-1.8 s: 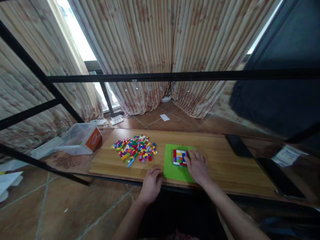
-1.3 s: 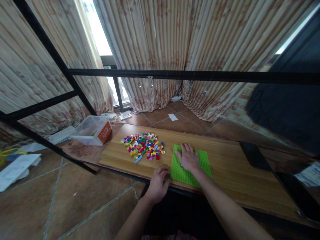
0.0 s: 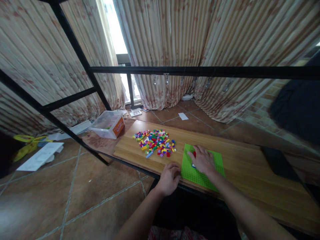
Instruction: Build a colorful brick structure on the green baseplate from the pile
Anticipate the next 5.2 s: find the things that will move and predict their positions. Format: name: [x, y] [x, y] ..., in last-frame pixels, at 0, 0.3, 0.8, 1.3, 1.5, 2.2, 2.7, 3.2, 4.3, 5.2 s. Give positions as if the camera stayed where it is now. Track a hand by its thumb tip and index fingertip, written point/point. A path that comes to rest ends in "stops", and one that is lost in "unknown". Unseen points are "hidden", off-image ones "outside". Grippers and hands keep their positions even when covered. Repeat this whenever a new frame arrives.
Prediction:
left hand: [178, 178]/[183, 174] [178, 179]/[182, 176] [177, 176]/[182, 174] [180, 174]/[184, 170] [198, 176]/[202, 165] [208, 178]/[205, 165] [221, 168]/[211, 153] [219, 170]/[207, 154] [147, 158]/[146, 152] [155, 142]/[156, 140]
right hand: [189, 152]/[194, 146] [190, 152]/[194, 147] [196, 151]/[194, 146] [225, 168]/[223, 164] [226, 167]/[222, 162] [226, 167]/[222, 163] [226, 167]/[223, 163] [225, 167]/[222, 164] stops

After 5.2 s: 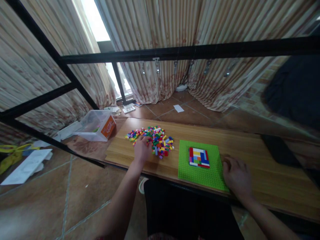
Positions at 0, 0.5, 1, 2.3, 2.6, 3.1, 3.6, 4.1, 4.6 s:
left hand: [150, 142]/[152, 140] [156, 145]/[156, 143] [156, 144]/[155, 141] [197, 154]/[199, 152] stops

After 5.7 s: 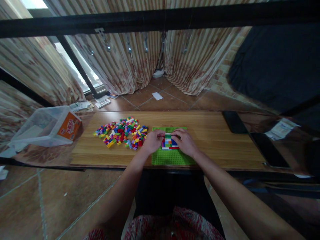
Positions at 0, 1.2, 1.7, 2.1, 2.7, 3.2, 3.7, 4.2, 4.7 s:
left hand: [161, 138]/[167, 135] [160, 145]/[163, 140] [160, 147]/[164, 140] [164, 145]/[164, 138] [164, 145]/[164, 137] [164, 146]/[163, 135] [164, 147]/[158, 132] stops
right hand: [172, 136]/[170, 137] [167, 144]/[166, 138] [167, 144]/[166, 138] [167, 141]/[166, 135] stops

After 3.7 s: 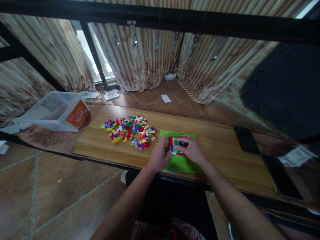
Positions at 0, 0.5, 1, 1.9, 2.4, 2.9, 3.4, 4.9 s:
left hand: [170, 152]/[167, 135] [170, 152]/[167, 136] [170, 152]/[168, 137] [173, 152]/[177, 143] [174, 151]/[177, 143] [173, 152]/[177, 143] [173, 150]/[177, 145] [179, 142]/[179, 138]
right hand: [174, 146]/[175, 141] [176, 146]/[176, 140] [176, 146]/[176, 141] [176, 146]/[175, 141] [176, 146]/[175, 141] [179, 143]/[175, 141] [179, 143]/[176, 141] [207, 155]/[203, 150]

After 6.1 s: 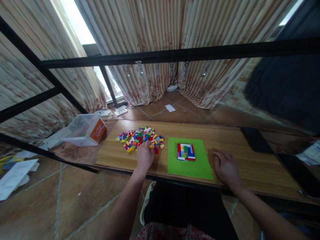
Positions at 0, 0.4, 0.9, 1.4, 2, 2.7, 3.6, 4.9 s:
red brick: [157, 151] [157, 151] [161, 151] [182, 149] [179, 144] [178, 144] [182, 150] [182, 150]
left hand: [150, 148]/[152, 145] [156, 153]/[157, 147] [162, 152]/[162, 149] [183, 152]/[184, 149] [178, 147]/[180, 141] [182, 148]/[179, 141] [173, 146]/[171, 143] [148, 150]/[152, 150]

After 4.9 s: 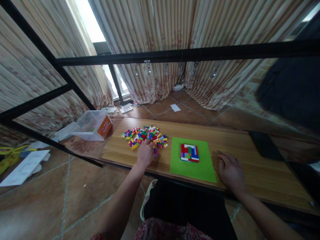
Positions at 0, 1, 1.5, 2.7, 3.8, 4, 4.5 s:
small purple brick: [155, 151] [180, 146] hidden [183, 156] stops
left hand: [152, 148]/[156, 148] [184, 146]/[186, 147] [185, 145]/[187, 149] [185, 146]/[185, 146] [122, 145]/[123, 141] stops
right hand: [221, 161]/[217, 156] [221, 160]/[216, 155] [221, 159]/[217, 155] [221, 160]/[216, 155] [167, 149]/[162, 147] [146, 148]/[142, 148] [132, 149]/[133, 149]

